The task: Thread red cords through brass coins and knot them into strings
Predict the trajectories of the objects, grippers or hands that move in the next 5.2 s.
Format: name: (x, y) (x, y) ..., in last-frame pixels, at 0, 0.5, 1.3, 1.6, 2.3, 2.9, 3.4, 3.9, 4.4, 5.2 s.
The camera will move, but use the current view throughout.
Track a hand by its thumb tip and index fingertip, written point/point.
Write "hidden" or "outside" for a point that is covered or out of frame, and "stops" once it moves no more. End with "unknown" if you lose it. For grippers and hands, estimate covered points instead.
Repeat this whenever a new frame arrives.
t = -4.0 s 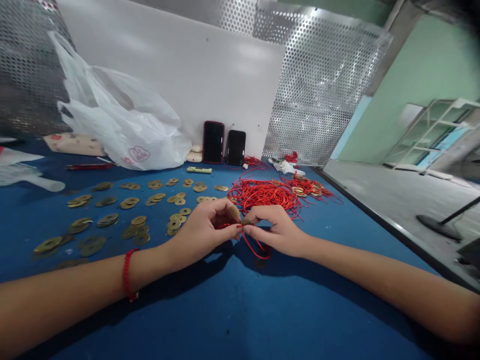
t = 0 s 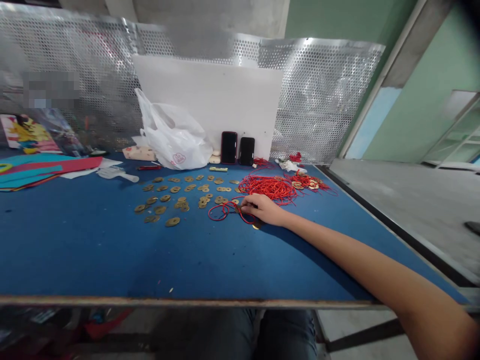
red cord strung with brass coins: (237, 210) (236, 210) (236, 198) (235, 202) (234, 205) (238, 206) (237, 206) (238, 208) (237, 205) (236, 199)
right hand: (241, 208)/(242, 212) (241, 209)/(243, 213) (236, 205)/(239, 208) (236, 208)/(239, 211) (233, 209)/(237, 201) (237, 202)/(237, 198) (240, 204)/(239, 196) (242, 215)/(237, 205) (246, 200)/(244, 196) (248, 191)/(249, 186)

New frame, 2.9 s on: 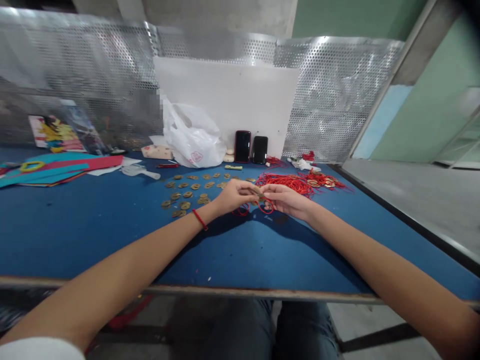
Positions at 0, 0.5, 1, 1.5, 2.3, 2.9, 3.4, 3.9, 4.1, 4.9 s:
red cord strung with brass coins: (261, 201) (260, 201) (261, 203) (259, 200) (258, 194) (257, 193) (259, 195) (260, 192) (260, 194) (254, 192)
left hand: (259, 200)/(259, 196) (260, 202)/(260, 197) (261, 204)/(260, 198) (260, 199)/(256, 194) (259, 195)/(253, 190) (258, 190)/(251, 186) (260, 194)/(256, 187) (261, 194)/(257, 190) (261, 194)/(257, 193) (256, 186)/(250, 186)
right hand: (261, 197)/(259, 193) (264, 198)/(261, 191) (265, 209)/(259, 201) (268, 196)/(265, 191) (270, 186)/(270, 182) (266, 197)/(261, 194) (257, 195)/(262, 204) (260, 192)/(262, 197) (257, 197)/(261, 203) (286, 175)/(282, 178)

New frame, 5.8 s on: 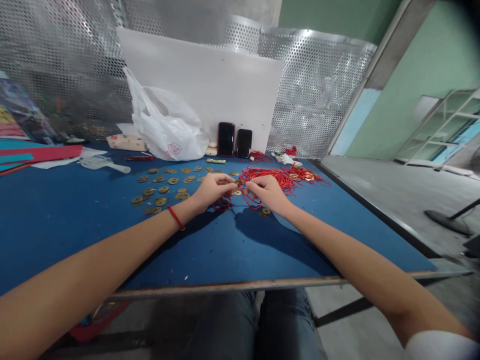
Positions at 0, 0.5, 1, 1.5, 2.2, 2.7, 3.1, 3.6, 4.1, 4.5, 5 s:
right hand: (247, 185)/(247, 197) (248, 189)/(257, 199) (246, 192)/(255, 204) (246, 195)/(253, 206) (243, 186)/(245, 200) (243, 191)/(244, 200) (243, 191)/(244, 201) (246, 185)/(253, 197) (246, 186)/(253, 197) (247, 189)/(252, 198) (246, 184)/(250, 193)

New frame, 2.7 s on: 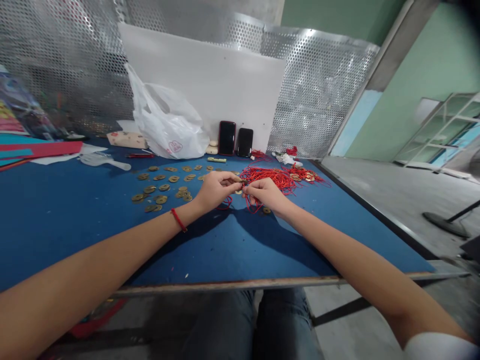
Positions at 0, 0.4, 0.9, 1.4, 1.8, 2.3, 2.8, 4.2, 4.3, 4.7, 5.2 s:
right hand: (244, 190)/(244, 199) (243, 189)/(245, 200) (247, 184)/(254, 196) (247, 185)/(254, 196) (248, 188)/(253, 198) (247, 183)/(251, 192) (249, 179)/(251, 187) (248, 187)/(251, 192) (247, 187)/(250, 192) (245, 186)/(246, 188) (241, 189)/(237, 182)

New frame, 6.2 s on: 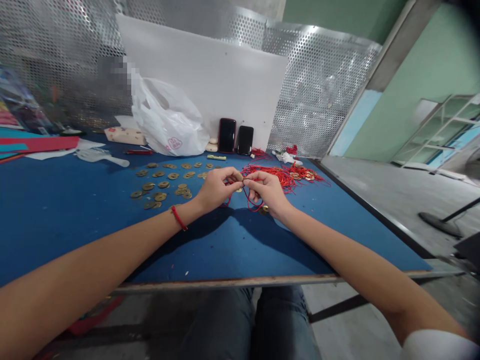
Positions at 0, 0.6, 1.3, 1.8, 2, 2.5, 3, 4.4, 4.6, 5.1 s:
left hand: (245, 183)/(243, 185) (245, 185)/(243, 185) (244, 185)/(240, 186) (244, 184)/(238, 183) (245, 184)/(239, 183) (247, 188)/(240, 187) (247, 190)/(239, 188) (242, 183)/(235, 182) stops
right hand: (243, 181)/(246, 182) (245, 183)/(249, 182) (288, 159)/(291, 159) (270, 166)/(277, 159) (241, 184)/(244, 174) (248, 188)/(246, 188) (247, 187)/(247, 188) (258, 181)/(261, 180) (261, 177)/(267, 176) (285, 162)/(285, 162)

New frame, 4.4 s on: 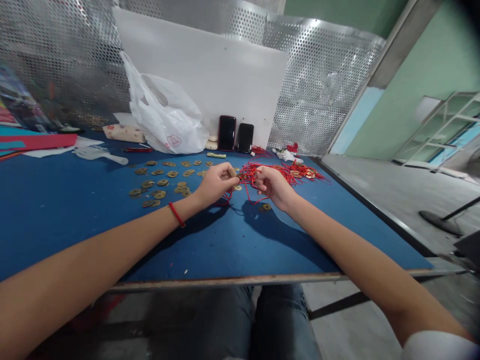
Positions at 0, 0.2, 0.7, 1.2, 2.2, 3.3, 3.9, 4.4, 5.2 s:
right hand: (258, 178)/(261, 177) (261, 174)/(267, 174) (286, 160)/(286, 159) (249, 175)/(248, 179) (248, 175)/(247, 180) (238, 190)/(229, 188) (246, 183)/(248, 194) (248, 186)/(251, 199) (244, 183)/(249, 178)

